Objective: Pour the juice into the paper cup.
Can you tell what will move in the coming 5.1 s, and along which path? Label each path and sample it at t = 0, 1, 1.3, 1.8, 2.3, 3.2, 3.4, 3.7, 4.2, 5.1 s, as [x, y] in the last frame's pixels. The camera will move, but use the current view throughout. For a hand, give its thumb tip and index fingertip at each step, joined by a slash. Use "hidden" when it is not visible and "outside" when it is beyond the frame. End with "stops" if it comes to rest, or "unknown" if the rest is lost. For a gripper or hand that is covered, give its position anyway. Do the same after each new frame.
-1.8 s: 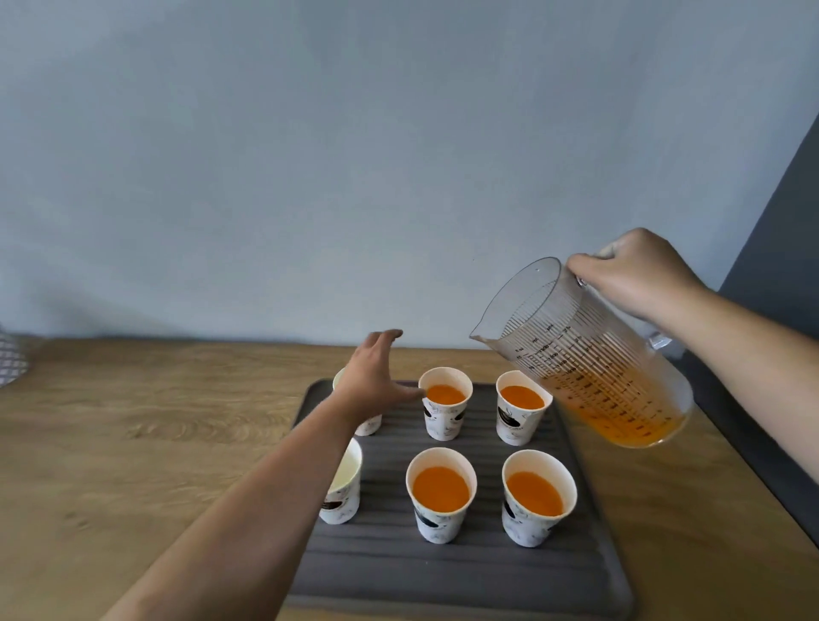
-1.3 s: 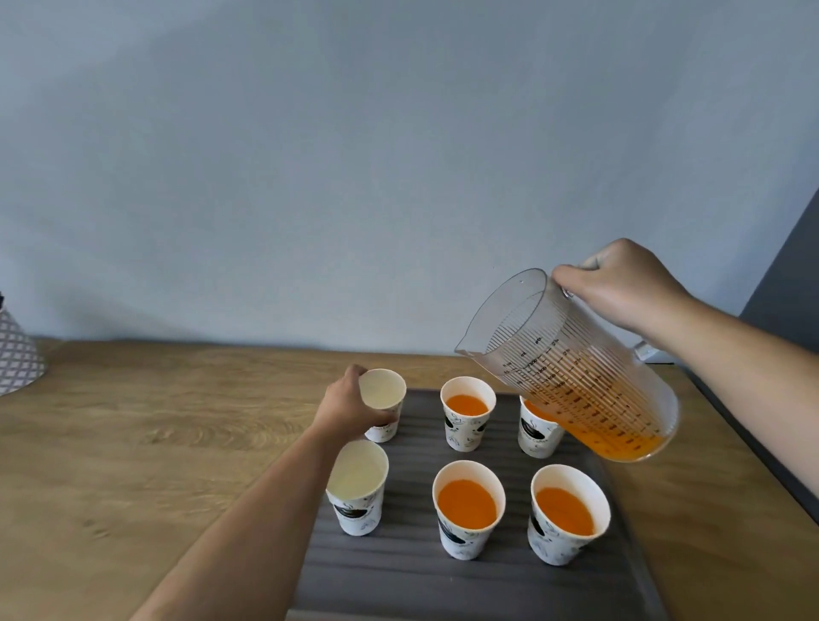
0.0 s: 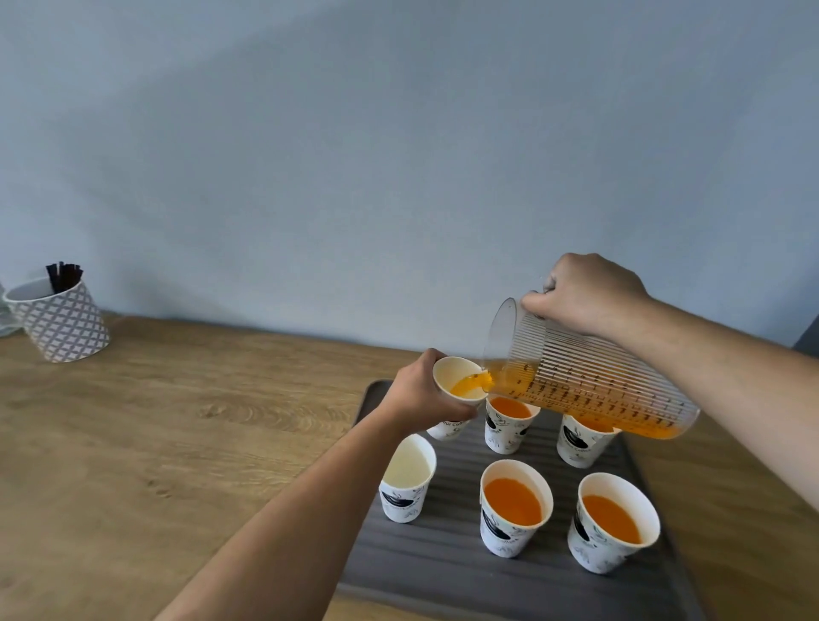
clear measuring jug: [582, 374] [578, 368] [576, 367] [573, 366] [574, 364] [596, 357] [603, 357] [605, 364] [609, 361] [566, 424]
white printed paper cup: [454, 398] [452, 401] [452, 403] [452, 403] [451, 403] [451, 395] [438, 398] [432, 407] stops
left hand: [477, 407]/[454, 364] [474, 410]/[447, 366] [475, 412]/[446, 368] [474, 409]/[445, 367] [475, 410]/[444, 369] [468, 398]/[440, 367] [458, 405]/[431, 370] [449, 413]/[421, 379] [446, 412]/[405, 362] [435, 499]/[410, 431]
right hand: [526, 295]/[565, 304] [521, 293]/[558, 303] [520, 294]/[556, 303] [520, 292]/[556, 303] [519, 290]/[555, 301] [597, 272]/[637, 284] [613, 271]/[652, 285] [616, 280]/[657, 295] [612, 268]/[661, 285] [511, 336]/[563, 351]

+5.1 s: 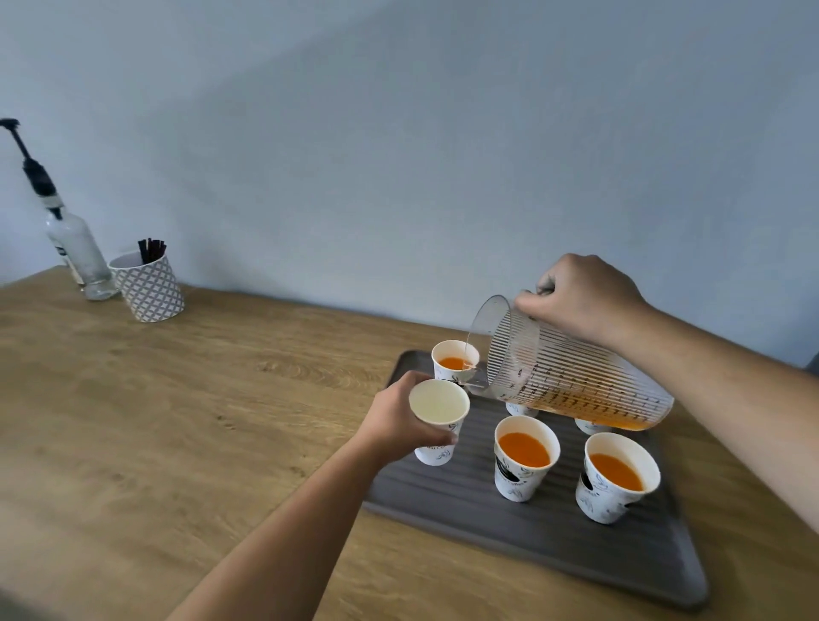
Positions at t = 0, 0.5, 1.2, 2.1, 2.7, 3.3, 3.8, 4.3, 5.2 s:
clear measuring jug: [567, 370] [544, 375] [532, 372] [528, 380] [526, 381] [536, 383] [554, 330] [530, 320] [524, 319]
left hand: [453, 439]/[435, 384] [455, 442]/[435, 391] [451, 445]/[430, 393] [449, 453]/[425, 398] [452, 454]/[421, 402] [457, 457]/[427, 397] [459, 393]/[426, 333] [466, 379]/[441, 334] [466, 375]/[444, 337]
right hand: [524, 296]/[567, 305] [488, 310]/[526, 327] [473, 314]/[513, 327] [467, 323]/[511, 333] [463, 325]/[506, 335] [491, 319]/[526, 328] [517, 265]/[548, 272] [488, 272]/[515, 280] [474, 277]/[500, 288]

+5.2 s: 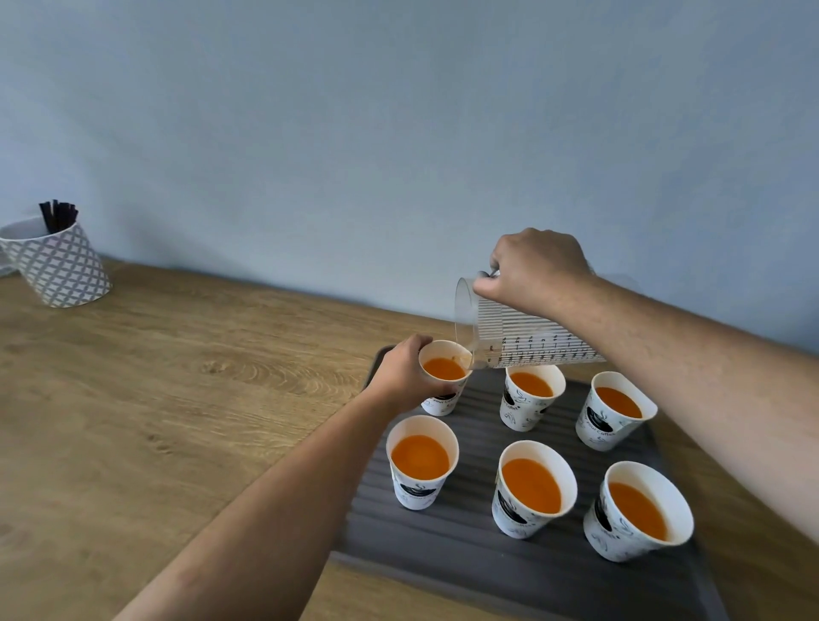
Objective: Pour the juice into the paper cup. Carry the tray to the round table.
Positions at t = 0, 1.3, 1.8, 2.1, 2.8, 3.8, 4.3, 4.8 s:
clear measuring jug: [537, 327] [647, 344] [637, 329] [639, 327] [651, 340] [810, 477] [802, 471] [802, 468]
left hand: [459, 385]/[432, 337] [541, 398]/[520, 351] [542, 393]/[519, 352] [541, 391]/[519, 353] [539, 390]/[517, 355] [553, 411]/[515, 357] [557, 413]/[523, 356] [523, 397]/[487, 337]
right hand: [476, 271]/[507, 285] [573, 294]/[594, 305] [568, 305]/[602, 319] [571, 303]/[605, 320] [619, 282]/[648, 312] outside outside [771, 472]/[786, 453]

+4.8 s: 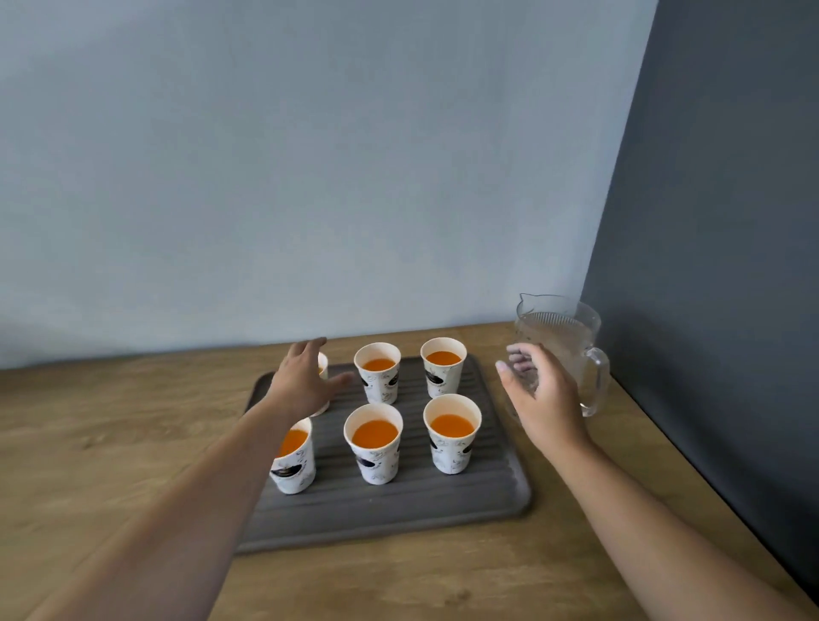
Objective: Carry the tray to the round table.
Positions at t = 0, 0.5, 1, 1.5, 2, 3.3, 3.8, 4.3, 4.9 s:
dark ribbed serving tray: [376, 449] [376, 449] [376, 449] [370, 453] [354, 483] outside hidden hidden hidden
white printed paper cup: [317, 382] [317, 382] [317, 382] [310, 386] [294, 400] outside hidden hidden hidden
white printed paper cup: [292, 455] [292, 455] [292, 455] [273, 448] [240, 484] outside hidden hidden hidden
left hand: [352, 371]/[322, 336] [231, 434]/[221, 418] [239, 451]/[235, 419] [240, 443]/[243, 415] [214, 462]/[223, 432] outside/[484, 593] outside unknown
right hand: [499, 364]/[508, 351] [493, 424]/[490, 393] [492, 420]/[497, 425] [494, 433]/[498, 401] [496, 458]/[500, 422] outside unknown

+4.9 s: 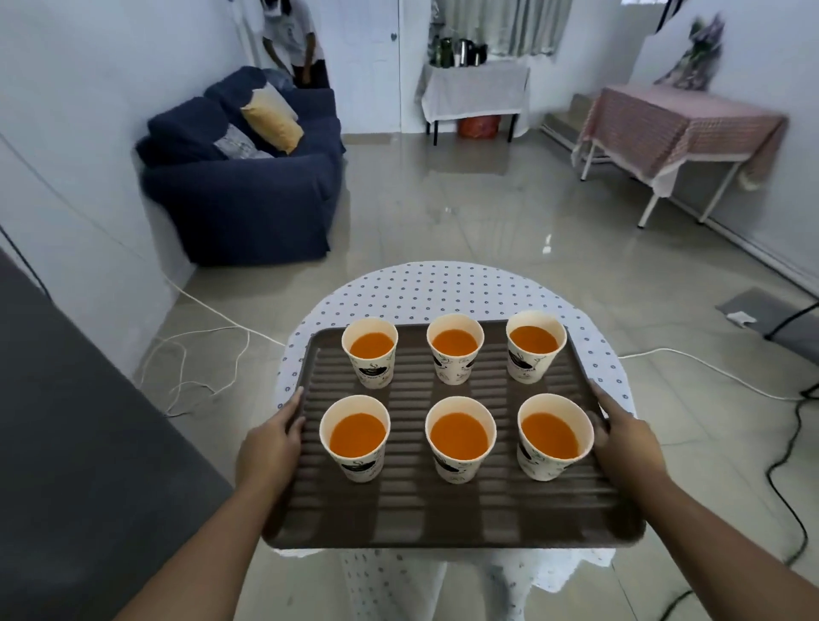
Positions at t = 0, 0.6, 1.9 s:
dark ribbed serving tray: [453, 434] [446, 360] [447, 342]
white printed paper cup: [371, 352] [393, 299] [402, 295]
white printed paper cup: [357, 438] [381, 357] [389, 342]
left hand: [303, 410]/[302, 382] [341, 345]/[340, 327] [378, 417]/[371, 414]
right hand: [589, 412]/[589, 378] [545, 352]/[547, 332] [532, 405]/[534, 409]

